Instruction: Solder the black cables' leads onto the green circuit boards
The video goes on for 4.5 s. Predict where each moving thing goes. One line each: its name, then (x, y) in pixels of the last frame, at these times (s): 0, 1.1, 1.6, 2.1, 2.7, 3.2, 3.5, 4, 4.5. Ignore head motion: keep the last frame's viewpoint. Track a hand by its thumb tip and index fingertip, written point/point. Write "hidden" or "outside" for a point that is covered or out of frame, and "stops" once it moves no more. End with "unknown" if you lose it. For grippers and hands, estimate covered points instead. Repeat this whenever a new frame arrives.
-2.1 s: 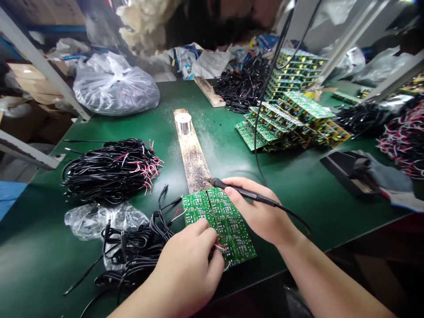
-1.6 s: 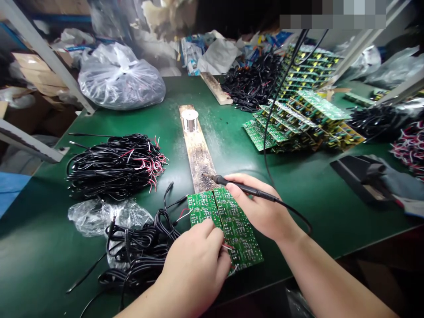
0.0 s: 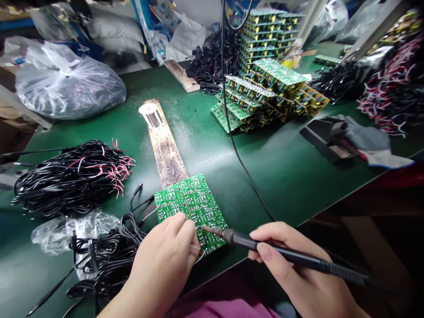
black soldering iron: (278, 252) (285, 268) (284, 256) (234, 189) (188, 183) (217, 189) (259, 221) (264, 232) (258, 231)
bunch of coiled black cables: (109, 261) (108, 263) (98, 254) (95, 259) (95, 258) (93, 259) (97, 257) (100, 254) (101, 254)
left hand: (190, 233)/(190, 245) (189, 233)/(190, 243) (179, 215)/(181, 216) (181, 207)/(180, 216) (177, 210)/(175, 218) (178, 210)/(178, 218) (178, 211)/(178, 217) (180, 213)/(179, 220) (179, 214)/(178, 220)
right hand: (260, 250)/(255, 241) (267, 260)/(259, 250) (265, 249)/(259, 238) (217, 191)/(211, 186) (175, 186)/(169, 181) (202, 189)/(197, 184) (242, 213)/(236, 209) (242, 227)/(237, 220) (238, 227)/(233, 221)

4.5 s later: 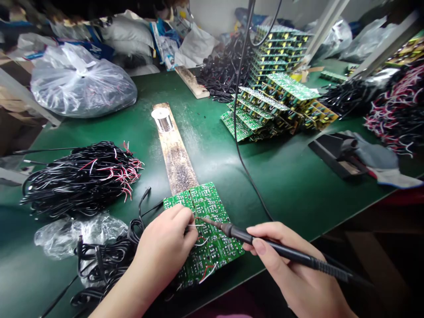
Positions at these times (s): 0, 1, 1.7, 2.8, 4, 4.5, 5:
black soldering iron: (278, 250) (291, 254) (300, 251) (279, 241) (269, 220) (267, 224) (264, 221)
bunch of coiled black cables: (111, 263) (109, 269) (110, 270) (112, 267) (111, 265) (99, 260) (99, 260)
black cable with red and white leads: hidden hidden hidden hidden hidden (66, 181) outside
left hand: (189, 223)/(189, 230) (189, 224)/(190, 229) (195, 222)/(194, 225) (196, 221)/(195, 226) (196, 223)/(197, 228) (96, 188)/(98, 184) (6, 197)/(22, 184)
right hand: (256, 243)/(251, 236) (269, 243)/(263, 237) (279, 241)/(272, 235) (258, 234)/(252, 230) (262, 222)/(258, 210) (260, 222)/(257, 210) (258, 220)/(254, 211)

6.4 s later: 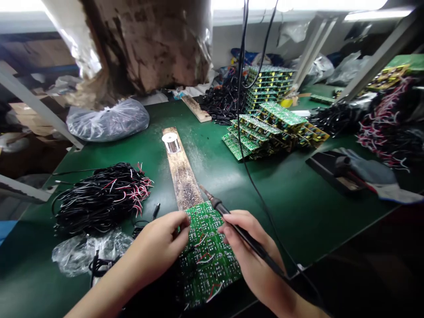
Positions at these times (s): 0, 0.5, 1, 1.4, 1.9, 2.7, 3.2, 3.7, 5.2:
black soldering iron: (242, 232) (214, 221) (223, 211) (213, 221) (260, 227) (259, 230) (260, 238) (262, 236) (230, 202)
left hand: (188, 226)/(188, 233) (192, 229)/(195, 234) (197, 223)/(202, 227) (200, 225)/(198, 232) (193, 216)/(191, 222) (195, 218)/(193, 225) (195, 219)/(192, 226) (194, 219)/(192, 227) (194, 217)/(195, 216)
right hand: (232, 232)/(227, 221) (205, 225)/(197, 207) (210, 219)/(207, 199) (210, 221)/(198, 205) (245, 226)/(240, 215) (245, 227)/(240, 222) (241, 235)/(235, 228) (246, 233)/(241, 225) (217, 200)/(213, 193)

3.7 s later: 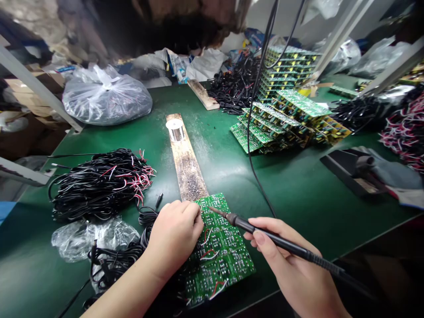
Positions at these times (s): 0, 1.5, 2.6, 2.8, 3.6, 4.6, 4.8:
black soldering iron: (275, 239) (241, 200) (277, 225) (273, 224) (274, 227) (288, 231) (292, 242)
left hand: (198, 214)/(195, 222) (198, 212)/(200, 211) (202, 214)/(204, 215) stops
right hand: (256, 234)/(251, 226) (227, 197)/(222, 189) (264, 220)/(255, 215) (261, 220)/(252, 214) (259, 222)/(250, 215) (274, 228)/(267, 214) (281, 240)/(275, 225)

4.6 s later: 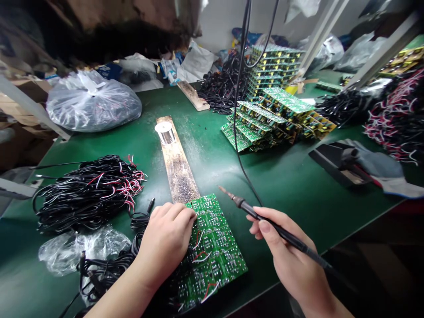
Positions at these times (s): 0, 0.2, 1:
black soldering iron: (275, 228) (280, 239) (277, 248)
bunch of coiled black cables: (113, 278) (113, 278) (140, 277)
black cable with red and white leads: (141, 224) (140, 224) (150, 239)
left hand: (194, 217)/(194, 219) (193, 217)/(194, 219) outside/(172, 239)
right hand: (262, 226)/(255, 213) (270, 237)/(264, 223) (265, 243)/(261, 228)

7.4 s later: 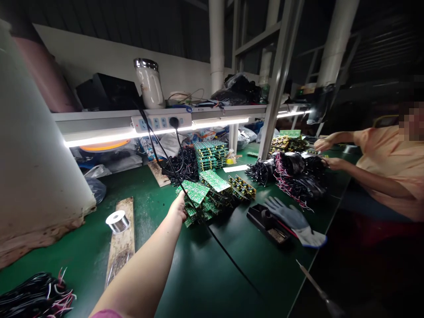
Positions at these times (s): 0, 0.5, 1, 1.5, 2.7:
green circuit board panel: (195, 192) (182, 218) outside outside outside
left hand: (189, 191)/(192, 193) (175, 206)/(183, 209) (162, 300)/(151, 280) outside/(135, 307) outside

